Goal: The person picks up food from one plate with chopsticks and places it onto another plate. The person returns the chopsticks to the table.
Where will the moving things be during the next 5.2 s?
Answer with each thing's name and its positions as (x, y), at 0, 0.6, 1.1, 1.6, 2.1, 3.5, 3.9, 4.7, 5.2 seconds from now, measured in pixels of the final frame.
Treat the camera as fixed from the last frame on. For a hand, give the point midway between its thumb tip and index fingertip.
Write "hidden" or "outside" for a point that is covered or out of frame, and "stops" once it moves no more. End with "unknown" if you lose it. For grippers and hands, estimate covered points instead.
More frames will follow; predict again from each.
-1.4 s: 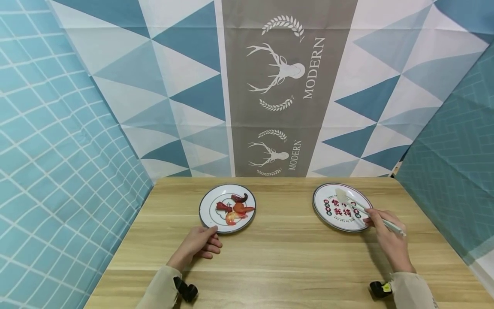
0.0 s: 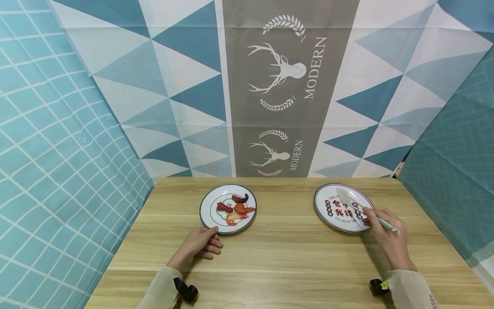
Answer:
pale green chopsticks: (371, 215) (366, 212) (364, 211) (367, 207) (367, 207) (368, 203) (367, 205) (369, 209) (371, 211)
whitish piece of food: (343, 195) (343, 195) (343, 195) (343, 195) (343, 195) (340, 194) (338, 194) (334, 194) (332, 194)
right hand: (364, 213) (359, 211) (355, 208) (359, 204) (358, 205) (361, 200) (364, 201) (370, 203) (372, 205)

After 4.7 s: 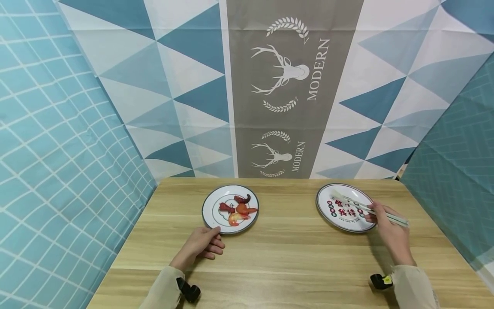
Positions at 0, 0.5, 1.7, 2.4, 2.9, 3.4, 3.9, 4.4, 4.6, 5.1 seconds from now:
pale green chopsticks: (371, 210) (373, 213) (375, 215) (369, 213) (366, 211) (365, 211) (360, 212) (357, 212) (353, 213) (347, 214)
whitish piece of food: (337, 195) (335, 195) (334, 195) (324, 203) (320, 204) (319, 206) (315, 207) (312, 208) (309, 209) (304, 212)
right hand: (372, 205) (374, 206) (374, 209) (370, 208) (368, 207) (366, 207) (360, 207) (357, 207) (354, 208) (347, 209)

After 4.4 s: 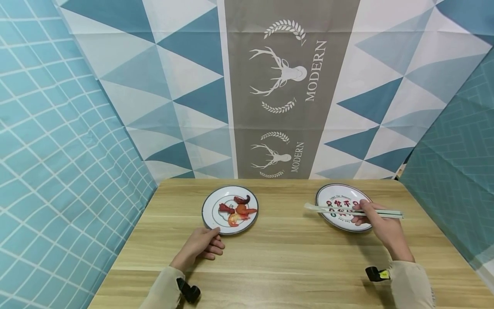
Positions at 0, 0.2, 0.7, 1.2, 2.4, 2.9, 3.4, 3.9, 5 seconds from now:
pale green chopsticks: (356, 212) (352, 213) (346, 214) (340, 213) (330, 211) (326, 211) (325, 207) (320, 204) (304, 200)
whitish piece of food: (311, 208) (308, 209) (303, 212) (300, 213) (291, 211) (287, 210) (286, 207) (282, 204) (267, 200)
right hand: (355, 207) (352, 208) (346, 209) (341, 209) (330, 207) (326, 205) (325, 203) (321, 199) (303, 194)

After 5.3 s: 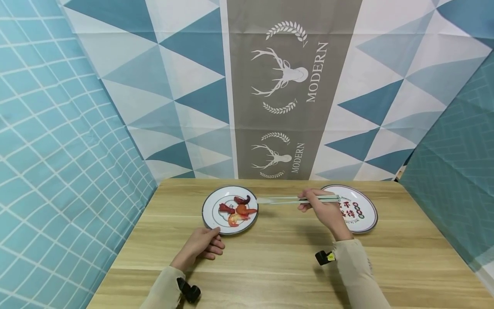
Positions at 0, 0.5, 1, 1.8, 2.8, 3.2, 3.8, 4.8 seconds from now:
pale green chopsticks: (300, 200) (289, 202) (278, 204) (266, 207) (260, 208) stops
whitish piece of food: (263, 201) (253, 205) (244, 208) (234, 213) (229, 214) stops
right hand: (299, 195) (287, 197) (277, 199) (264, 201) (258, 202) stops

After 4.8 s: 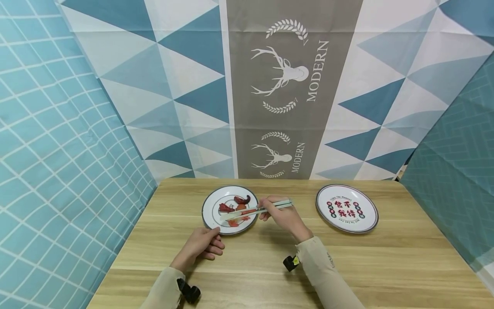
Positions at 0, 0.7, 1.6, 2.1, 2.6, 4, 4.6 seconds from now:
pale green chopsticks: (259, 209) (255, 210) (250, 210) (248, 210) (246, 210) stops
right hand: (256, 205) (252, 206) (246, 206) (242, 207) (241, 207) (237, 210) (237, 212)

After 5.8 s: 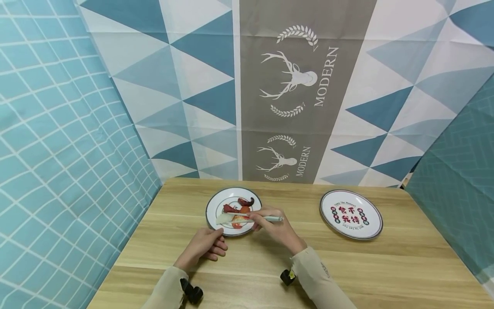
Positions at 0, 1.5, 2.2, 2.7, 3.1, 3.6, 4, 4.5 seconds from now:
pale green chopsticks: (253, 217) (267, 221) (273, 222) (285, 222) (292, 223) (307, 227) (310, 227) (309, 230)
right hand: (245, 219) (260, 224) (266, 224) (276, 222) (284, 220) (300, 222) (301, 225) (303, 234)

